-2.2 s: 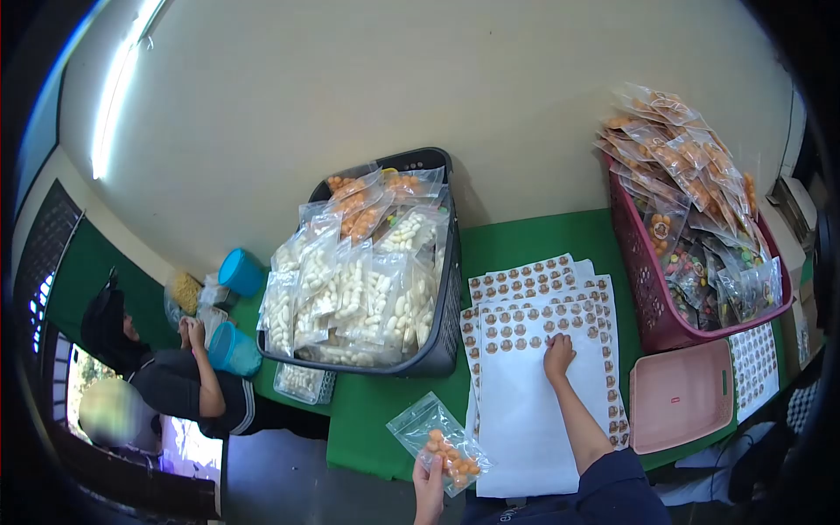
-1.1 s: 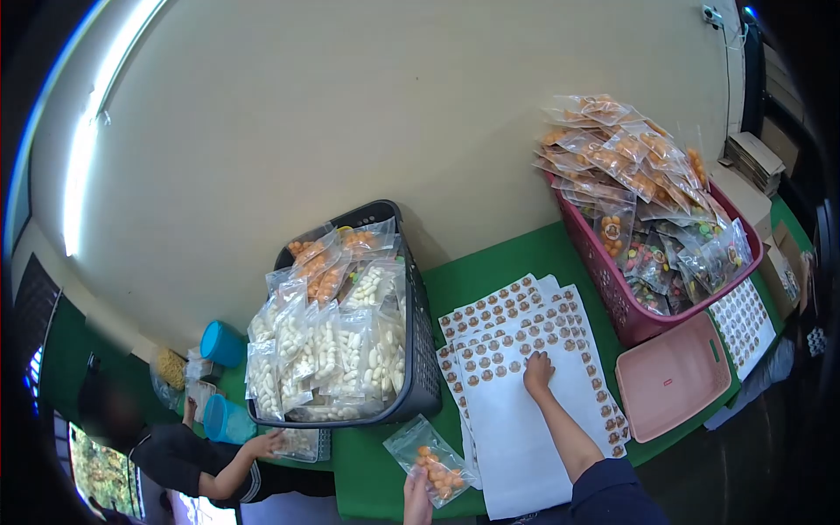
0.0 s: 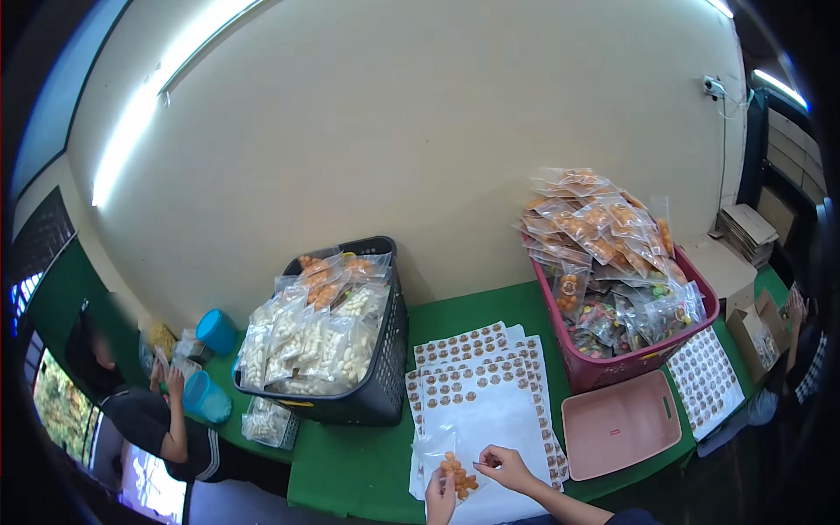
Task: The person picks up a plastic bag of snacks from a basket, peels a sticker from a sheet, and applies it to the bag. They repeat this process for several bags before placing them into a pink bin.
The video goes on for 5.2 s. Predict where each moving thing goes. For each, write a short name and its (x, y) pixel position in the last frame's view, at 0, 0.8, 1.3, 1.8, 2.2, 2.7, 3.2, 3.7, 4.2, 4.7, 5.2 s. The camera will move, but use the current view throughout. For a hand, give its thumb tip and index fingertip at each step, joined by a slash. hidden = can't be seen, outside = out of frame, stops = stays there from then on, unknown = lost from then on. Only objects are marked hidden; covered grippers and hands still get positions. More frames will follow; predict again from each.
clear bag of orange snack balls: (446, 466) (491, 450) (508, 414) (511, 411) (513, 409) (511, 406) (510, 411) (509, 408) (508, 414) (497, 411) (509, 416)
round brown sticker: (475, 465) (503, 457) (526, 418) (535, 408) (517, 414) (514, 411) (514, 418) (510, 417) (508, 421) (501, 420) (511, 423)
left hand: (455, 474)/(453, 467) (493, 466)/(490, 456) (511, 429)/(504, 419) (502, 416)/(507, 408) (500, 414)/(508, 409) (511, 419)/(508, 405) (510, 424)/(510, 412) (507, 414)/(510, 411) (503, 417)/(507, 417) (490, 413)/(494, 417) (502, 426)/(503, 425)
right hand: (475, 468)/(483, 464) (498, 466)/(503, 465) (530, 422)/(531, 417) (541, 404)/(537, 400) (526, 410)/(533, 398) (524, 409)/(535, 397) (522, 413)/(521, 412) (522, 413)/(520, 410) (516, 422)/(512, 412) (505, 424)/(503, 414) (515, 416)/(511, 413)

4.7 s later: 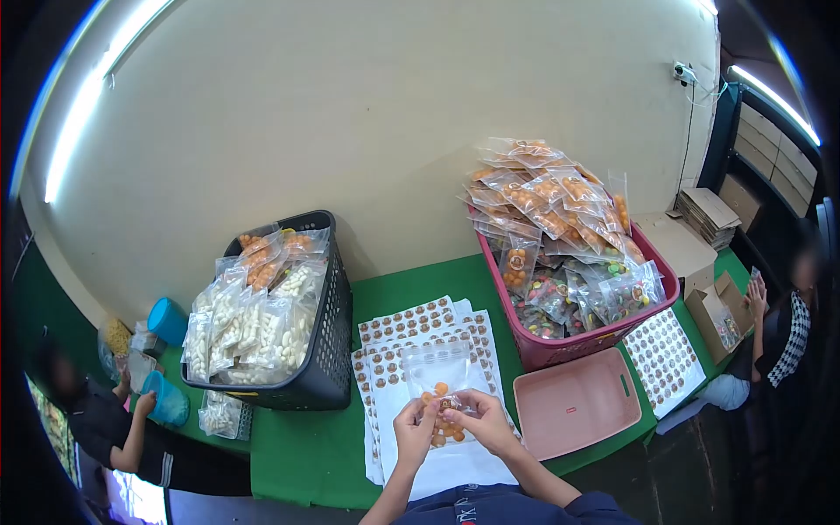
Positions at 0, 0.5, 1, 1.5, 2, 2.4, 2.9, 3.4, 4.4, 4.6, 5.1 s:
clear bag of orange snack balls: (441, 398) (454, 403) (440, 402) (442, 406) (448, 406) (475, 415) (413, 444) (390, 469) (388, 461) (414, 456) (421, 452)
round brown sticker: (446, 407) (457, 411) (448, 409) (451, 412) (454, 413) (479, 427) (414, 454) (391, 479) (389, 470) (418, 466) hidden
left hand: (433, 400)/(439, 403) (448, 413)/(449, 411) (438, 412)/(440, 406) (439, 413)/(441, 407) (449, 420)/(447, 409) (472, 421)/(473, 416) (393, 418)/(398, 414) (388, 448)/(387, 447) (370, 428)/(377, 430) (391, 431)/(396, 424) (415, 444)/(420, 440)
right hand: (450, 412)/(448, 401) (460, 403)/(456, 401) (445, 422)/(450, 410) (453, 419)/(449, 407) (460, 410)/(457, 407) (482, 421)/(481, 419) (413, 447)/(416, 444) (395, 452)/(394, 447) (415, 443)/(410, 439) (445, 435)/(438, 430) (437, 439)/(447, 420)

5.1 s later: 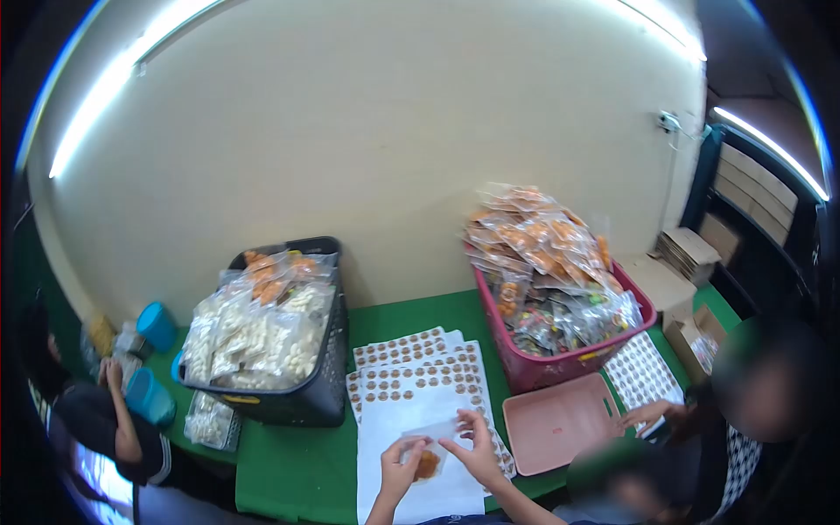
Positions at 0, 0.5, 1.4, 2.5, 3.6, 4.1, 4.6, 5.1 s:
clear bag of orange snack balls: (427, 453) (390, 471) (394, 425) (421, 407) (510, 235) (511, 228) stops
round brown sticker: hidden hidden hidden (422, 401) (508, 232) stops
left hand: (421, 445)/(426, 442) (376, 464)/(375, 464) (406, 453)/(380, 429) (424, 423)/(428, 438) (392, 440)/(394, 436) (392, 442)/(395, 438) (387, 453)/(388, 448) (339, 475)/(343, 471)
right hand: (443, 440)/(451, 423) (402, 461)/(401, 460) (411, 427)/(405, 421) (444, 425)/(438, 431) (517, 241)/(519, 244) (512, 238)/(526, 240) (454, 288)/(453, 281) (351, 354)/(348, 352)

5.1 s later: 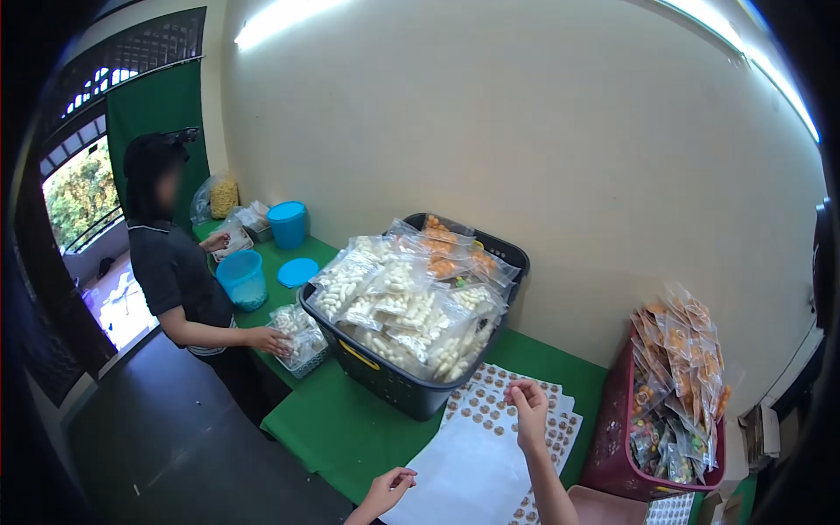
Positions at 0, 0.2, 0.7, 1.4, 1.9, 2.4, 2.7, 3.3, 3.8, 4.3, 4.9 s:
clear bag of orange snack balls: (445, 265) (445, 265) (445, 265) (443, 263) (458, 265) (413, 369) (389, 403) (420, 453) (403, 462) (392, 472) (395, 461)
left hand: (410, 479)/(414, 475) (380, 455)/(383, 452) (335, 350)/(333, 339) (353, 345)/(353, 334) (353, 343)/(354, 332) (342, 368)/(349, 361) (352, 407)/(350, 413) (426, 464)/(430, 457) (421, 474)/(425, 470) (411, 482)/(411, 475) (409, 471)/(410, 464)
right hand: (516, 388)/(514, 385) (487, 366)/(484, 364) (446, 339)/(449, 334) (450, 256)/(452, 257) (461, 252)/(460, 251) (406, 367)/(417, 361) (392, 407)/(410, 397) (439, 485)/(436, 487) (493, 442)/(498, 438) (500, 438)/(503, 431) (502, 438)/(503, 430)

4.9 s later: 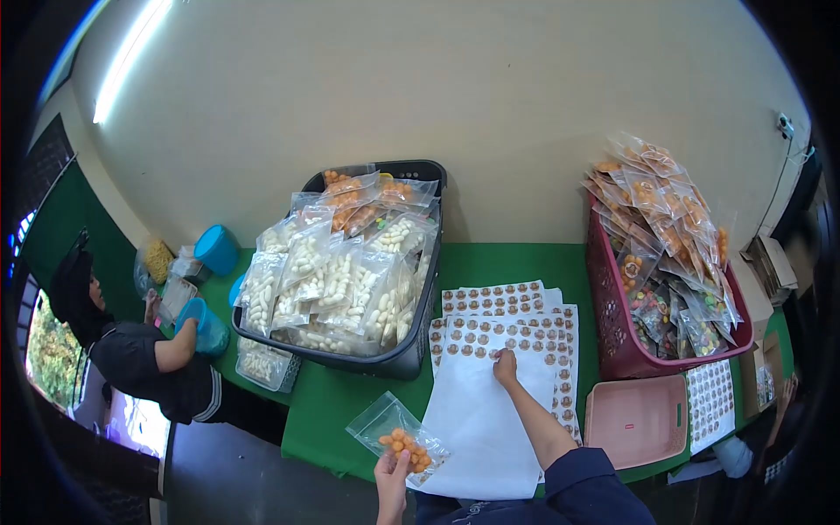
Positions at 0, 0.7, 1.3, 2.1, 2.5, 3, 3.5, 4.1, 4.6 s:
clear bag of orange snack balls: (398, 440) (346, 412) (342, 408) (363, 411) (403, 413) (519, 426) (542, 446) (542, 457) (544, 458)
round brown sticker: (495, 354) (496, 355) (493, 357) (493, 357) (484, 388) (523, 438) (548, 454) (545, 463) (549, 464)
left hand: (405, 453)/(405, 443) (346, 423)/(349, 412) (341, 421)/(347, 408) (359, 425)/(361, 416) (405, 424)/(407, 415) (510, 432)/(514, 430) (537, 455)/(536, 447) (536, 464)/(534, 455) (544, 470)/(543, 459)
right hand: (501, 361)/(499, 353) (497, 363)/(498, 356) (494, 367)/(497, 357) (488, 359)/(493, 358) (490, 390)/(491, 388) (532, 440)/(541, 425) (556, 457)/(564, 440) (556, 468)/(571, 447) (561, 462)/(558, 453)

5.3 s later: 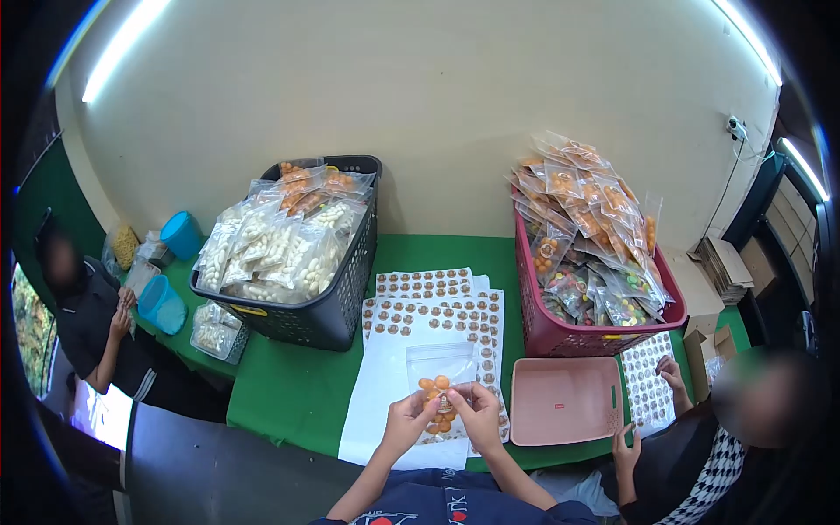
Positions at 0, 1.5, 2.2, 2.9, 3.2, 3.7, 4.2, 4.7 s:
clear bag of orange snack balls: (440, 394) (379, 415) (332, 435) (394, 408) (408, 422) (450, 436) (447, 430) (447, 406)
round brown sticker: (445, 400) (382, 425) (338, 443) (397, 417) (412, 430) (454, 447) (446, 444) (449, 418)
left hand: (438, 403)/(438, 397) (376, 425)/(380, 419) (335, 444)/(336, 435) (382, 414)/(392, 420) (392, 402)/(398, 399) (453, 416)/(454, 414) (425, 400)/(431, 402) (414, 386)/(417, 375)
right hand: (452, 394)/(450, 390) (380, 421)/(381, 415) (339, 442)/(337, 436) (398, 426)/(399, 411) (416, 436)/(416, 420) (464, 417)/(464, 416) (468, 403)/(470, 404) (473, 377)/(470, 379)

